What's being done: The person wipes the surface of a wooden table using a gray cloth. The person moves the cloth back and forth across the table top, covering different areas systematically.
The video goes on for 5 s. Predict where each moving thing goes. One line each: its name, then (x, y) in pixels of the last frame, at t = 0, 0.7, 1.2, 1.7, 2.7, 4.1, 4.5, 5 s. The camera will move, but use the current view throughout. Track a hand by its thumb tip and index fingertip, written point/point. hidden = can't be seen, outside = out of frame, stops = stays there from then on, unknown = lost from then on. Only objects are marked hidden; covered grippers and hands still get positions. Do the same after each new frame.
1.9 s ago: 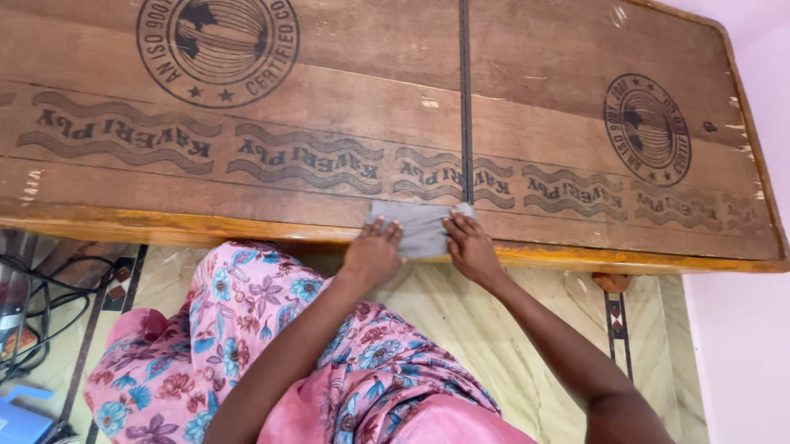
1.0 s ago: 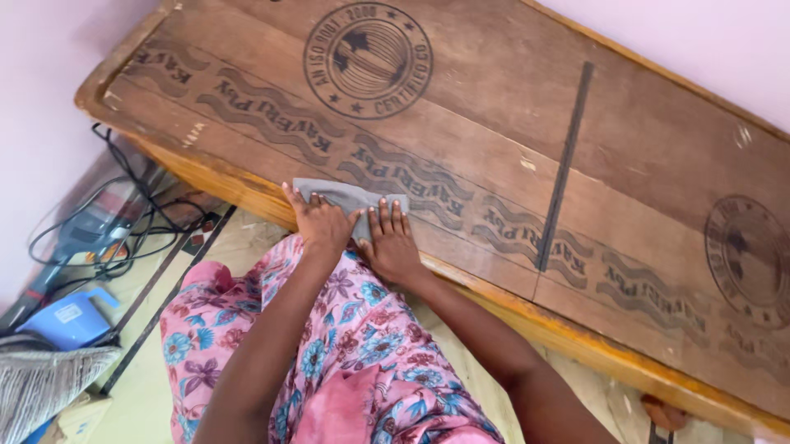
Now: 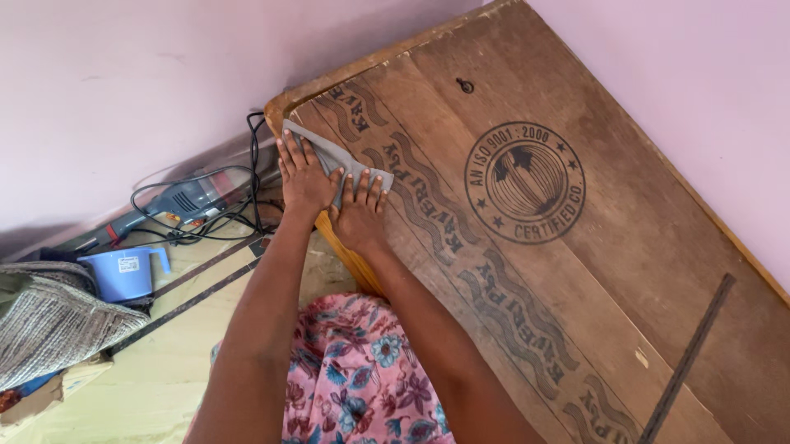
gray cloth: (336, 159) (324, 123) (408, 248) (555, 400) (411, 169) (409, 101) (468, 153) (555, 258)
left hand: (341, 169)/(298, 135) (322, 131)/(305, 100) (415, 256)/(395, 222) (554, 439)/(526, 388) (395, 192)/(379, 166) (396, 169)/(367, 145) (389, 174)/(363, 148) (368, 179)/(346, 154)
right hand: (331, 205)/(352, 175) (317, 168)/(331, 132) (403, 301)/(422, 264) (558, 415)/(566, 405) (405, 175)/(438, 152) (401, 104)/(422, 77) (462, 156)/(486, 132) (550, 258)/(582, 245)

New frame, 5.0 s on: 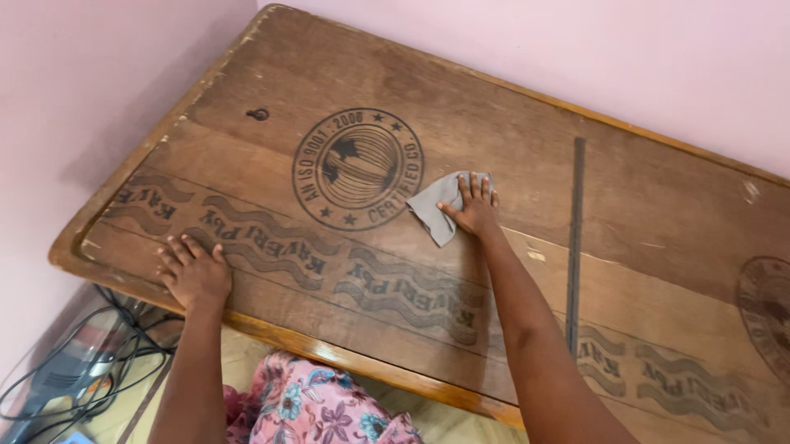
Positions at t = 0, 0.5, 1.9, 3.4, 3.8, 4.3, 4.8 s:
gray cloth: (446, 203) (510, 275) (480, 206) (412, 292) (381, 222) (356, 163) (355, 189)
left hand: (219, 244)/(183, 233) (383, 302)/(356, 272) (471, 224)/(461, 196) (416, 298)/(394, 278) (382, 227)/(357, 210) (357, 171)/(338, 156) (353, 198)/(331, 180)
right hand: (439, 207)/(462, 177) (507, 273)/(540, 254) (485, 206)/(500, 183) (418, 303)/(431, 267) (384, 231)/(396, 200) (358, 173)/(372, 148) (356, 199)/(366, 168)

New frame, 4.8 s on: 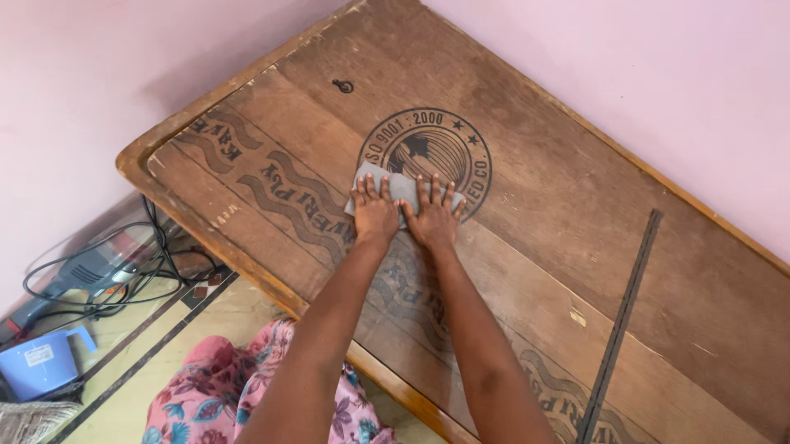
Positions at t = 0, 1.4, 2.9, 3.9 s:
gray cloth: (402, 194) (263, 187) (327, 267) (430, 341)
left hand: (397, 201)/(382, 177) (261, 197)/(244, 185) (326, 293)/(311, 267) (408, 364)/(398, 353)
right hand: (401, 203)/(421, 177) (265, 210)/(264, 183) (331, 303)/(326, 269) (414, 361)/(432, 314)

